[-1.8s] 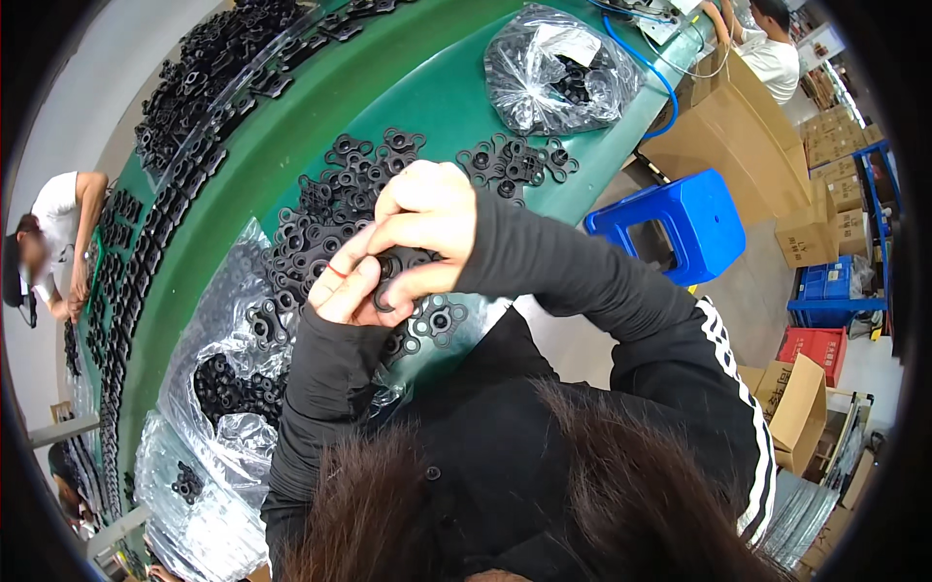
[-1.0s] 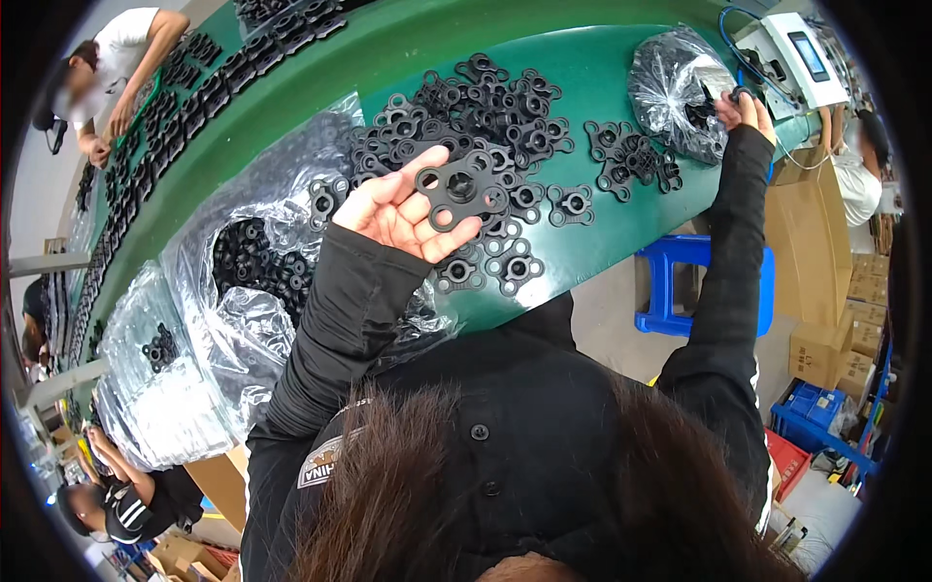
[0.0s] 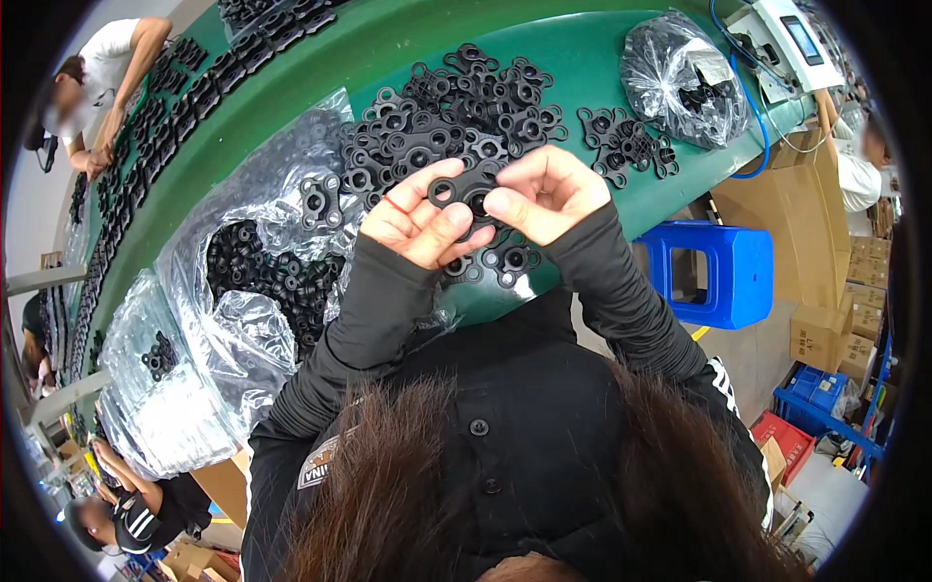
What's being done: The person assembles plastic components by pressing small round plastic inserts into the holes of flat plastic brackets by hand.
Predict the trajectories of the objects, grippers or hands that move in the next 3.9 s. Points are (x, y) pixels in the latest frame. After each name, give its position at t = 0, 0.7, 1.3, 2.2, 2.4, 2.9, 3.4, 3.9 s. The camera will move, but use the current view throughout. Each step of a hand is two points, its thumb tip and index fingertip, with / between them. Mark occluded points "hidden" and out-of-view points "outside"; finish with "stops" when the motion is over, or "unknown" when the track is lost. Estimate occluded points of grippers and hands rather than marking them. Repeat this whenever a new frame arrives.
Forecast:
black four-lobed plastic bracket: (475, 198) (420, 159) hidden hidden hidden hidden hidden hidden
black four-lobed plastic bracket: hidden (597, 131) (438, 168) (469, 182) (479, 192) (517, 203) hidden hidden
black four-lobed plastic bracket: hidden hidden hidden hidden hidden hidden (610, 225) (605, 164)
round black plastic insert: (481, 202) (420, 159) hidden hidden hidden hidden hidden hidden
round black plastic insert: hidden hidden hidden (527, 165) (487, 193) (519, 207) hidden hidden
left hand: (463, 219)/(461, 170) (401, 173)/(385, 132) (444, 183)/(435, 145) (439, 189)/(434, 148) (462, 210)/(449, 158) (514, 222)/(501, 161) (559, 221)/(585, 200) (604, 170)/(598, 154)
right hand: (498, 201)/(497, 184) (583, 131)/(603, 118) (464, 177)/(469, 159) (549, 173)/(535, 143) (496, 207)/(487, 176) (532, 211)/(532, 158) (616, 229)/(621, 207) (679, 144)/(682, 136)

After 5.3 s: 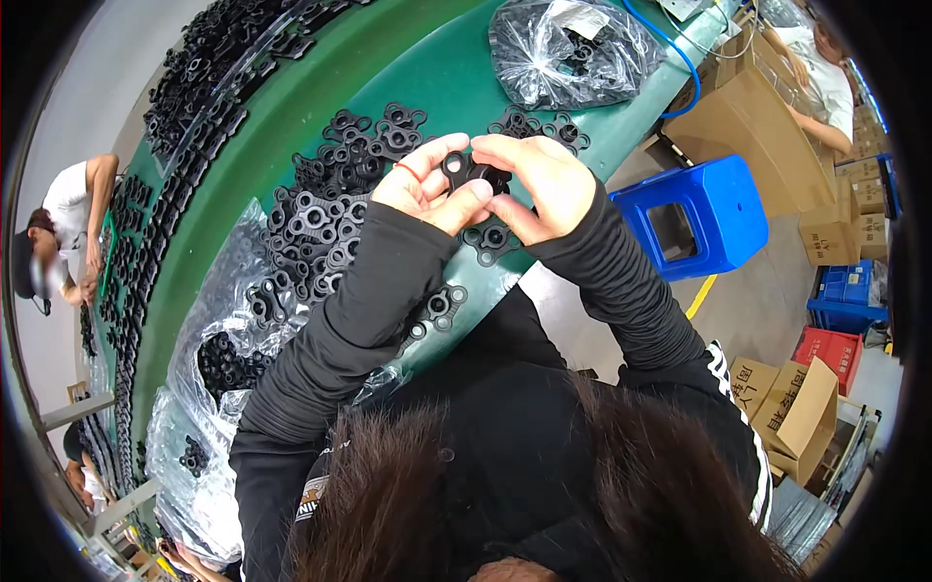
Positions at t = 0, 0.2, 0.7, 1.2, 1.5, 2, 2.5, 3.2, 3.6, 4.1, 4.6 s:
black four-lobed plastic bracket: (475, 175) (480, 173) (500, 180) (505, 180) (495, 170) hidden hidden hidden hidden hidden hidden
black four-lobed plastic bracket: hidden hidden hidden hidden hidden (502, 144) (476, 160) (484, 155) (492, 163) (501, 161) (473, 146)
round black plastic insert: (481, 175) (483, 174) (503, 183) (508, 181) (496, 170) hidden hidden hidden hidden hidden hidden
round black plastic insert: hidden hidden hidden hidden hidden hidden hidden (486, 159) (493, 166) (503, 162) (473, 143)
left hand: (479, 190)/(465, 145) (477, 189)/(467, 143) (488, 186)/(481, 153) (487, 186)/(484, 167) (484, 170)/(478, 150) (504, 156)/(497, 117) (456, 160)/(457, 133) (469, 164)/(465, 134) (480, 167)/(474, 139) (479, 157)/(478, 135) (446, 143)/(439, 125)
right hand: (494, 203)/(480, 144) (497, 177)/(495, 123) (512, 185)/(515, 165) (519, 186)/(518, 171) (525, 174)/(526, 165) (512, 167)/(511, 133) (578, 61)/(585, 54) (510, 157)/(514, 125) (508, 164)/(509, 155) (516, 153)/(517, 157) (527, 135)/(533, 128)

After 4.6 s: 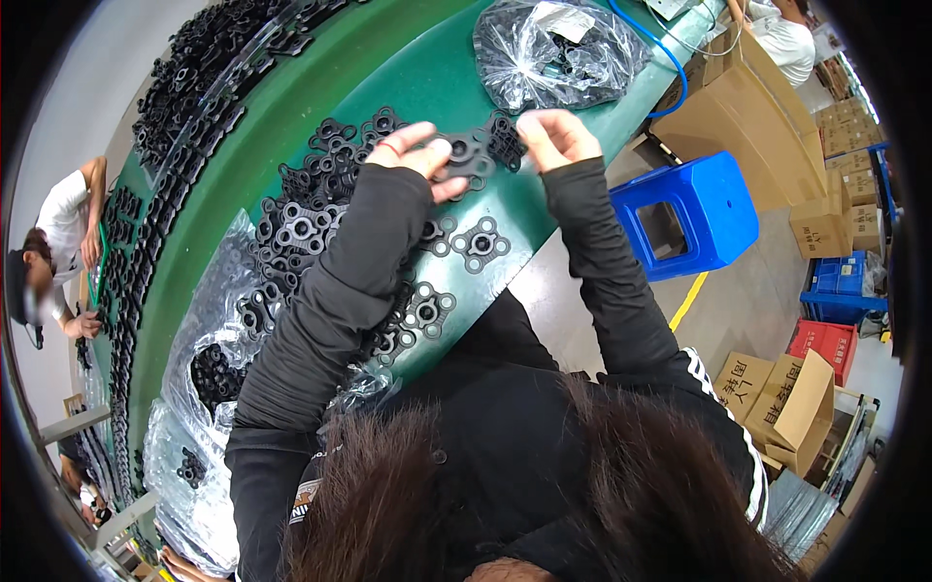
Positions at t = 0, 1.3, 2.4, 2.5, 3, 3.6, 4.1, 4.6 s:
black four-lobed plastic bracket: hidden (440, 175) (460, 173) (455, 173) (458, 167) hidden hidden hidden
black four-lobed plastic bracket: hidden (491, 127) (491, 127) (491, 127) (504, 134) (409, 168) (412, 172) (421, 158)
round black plastic insert: hidden (566, 56) (462, 176) (457, 176) (459, 167) hidden hidden hidden
round black plastic insert: hidden hidden hidden hidden hidden hidden (571, 48) (431, 163)
left hand: (432, 150)/(425, 131) (429, 184)/(423, 152) (442, 177)/(435, 153) (432, 169)/(426, 148) (432, 153)/(404, 126) (424, 157)/(416, 133) (403, 173)/(391, 144) (410, 166)/(404, 134)
right hand: (515, 142)/(522, 134) (576, 54)/(564, 52) (476, 172)/(473, 163) (474, 172)/(471, 161) (494, 143)/(501, 121) (564, 72)/(576, 65) (561, 51)/(565, 42) (445, 172)/(437, 153)

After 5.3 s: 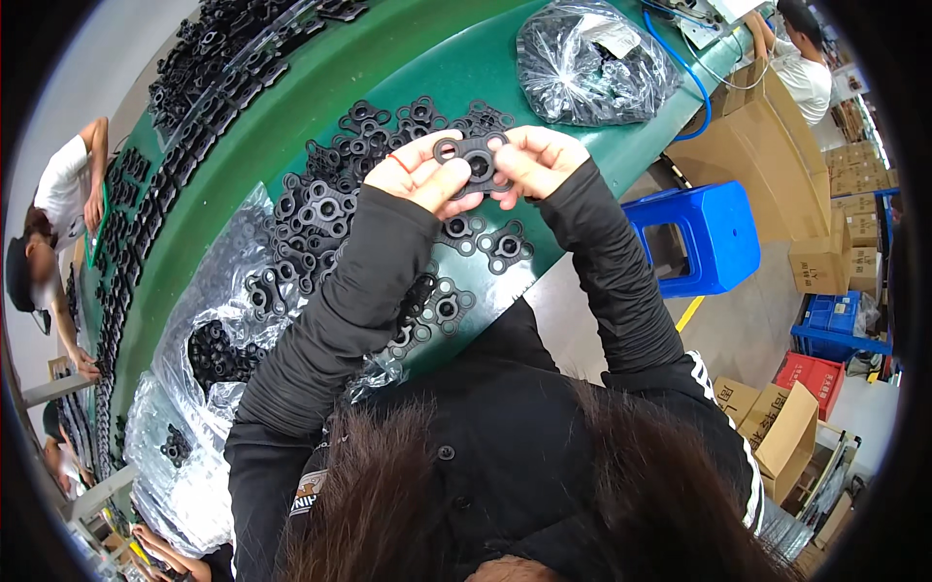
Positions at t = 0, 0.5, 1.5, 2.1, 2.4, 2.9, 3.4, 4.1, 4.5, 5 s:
pile of black plastic brackets: (347, 189) (347, 189) (400, 201) (408, 211) (367, 256) (401, 198) (412, 158) (370, 267) (335, 323) (264, 330)
left hand: (456, 182)/(451, 148) (450, 176)/(452, 158) (381, 97)/(390, 82) (413, 72)/(421, 43) (309, 281)/(290, 176) (374, 212)/(371, 117) (372, 31)/(389, 52) (264, 329)/(251, 278) (283, 394)/(263, 374) (241, 382)/(235, 380)
right hand: (494, 174)/(493, 155) (461, 195)/(480, 157) unknown

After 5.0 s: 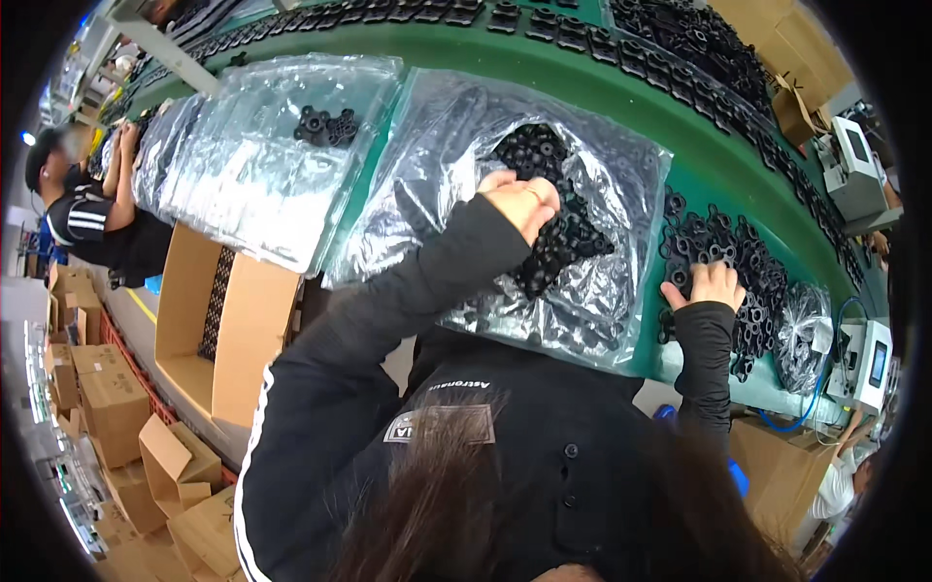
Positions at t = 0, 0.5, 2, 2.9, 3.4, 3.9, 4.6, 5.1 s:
black four-lobed plastic bracket: hidden (701, 261) (621, 241) (634, 254) (620, 258) (625, 246) (604, 258) (604, 245)
small black round insert: hidden hidden hidden hidden hidden (587, 209) (603, 239) hidden
left hand: (549, 217)/(551, 208) (226, 260)/(227, 253) (601, 234)/(606, 221) (539, 189)/(541, 176) (553, 185)/(557, 175) (576, 201)/(580, 198) (589, 244)/(596, 232) (558, 184)/(557, 175)
right hand: (678, 291)/(698, 271) (700, 273)/(704, 253) (629, 252)/(621, 225) (625, 262)/(632, 242) (623, 265)/(629, 240) (638, 253)/(638, 220) (618, 261)/(617, 238) (604, 257)/(619, 238)

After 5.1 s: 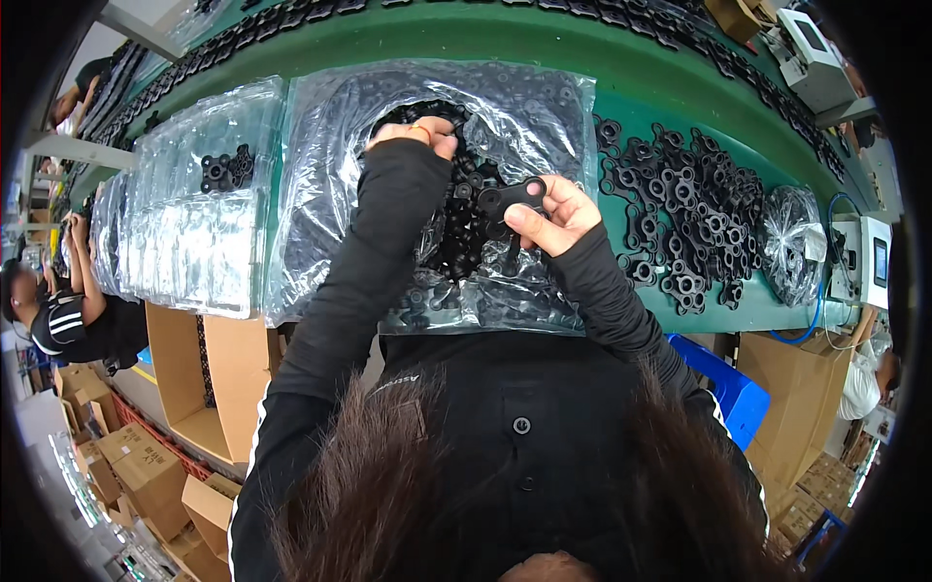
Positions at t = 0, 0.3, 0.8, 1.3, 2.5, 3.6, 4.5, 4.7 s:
black four-lobed plastic bracket: (513, 204) (534, 198) (508, 203) (508, 211) (509, 206) (518, 204) (271, 153) (228, 168)
small black round insert: hidden (434, 147) (492, 192) (491, 198) hidden hidden hidden hidden
left hand: (447, 152)/(444, 141) (441, 156)/(440, 148) (474, 194)/(478, 176) (480, 205)/(483, 187) (479, 205)/(483, 188) (491, 206)/(499, 187) (274, 162)/(265, 147) (253, 148)/(220, 139)
right hand: (515, 217)/(529, 190) (530, 208)/(536, 186) (518, 212)/(515, 187) (508, 232)/(516, 202) (518, 213)/(509, 174) (518, 229)/(526, 175) (597, 117)/(611, 103) (602, 129)/(618, 118)

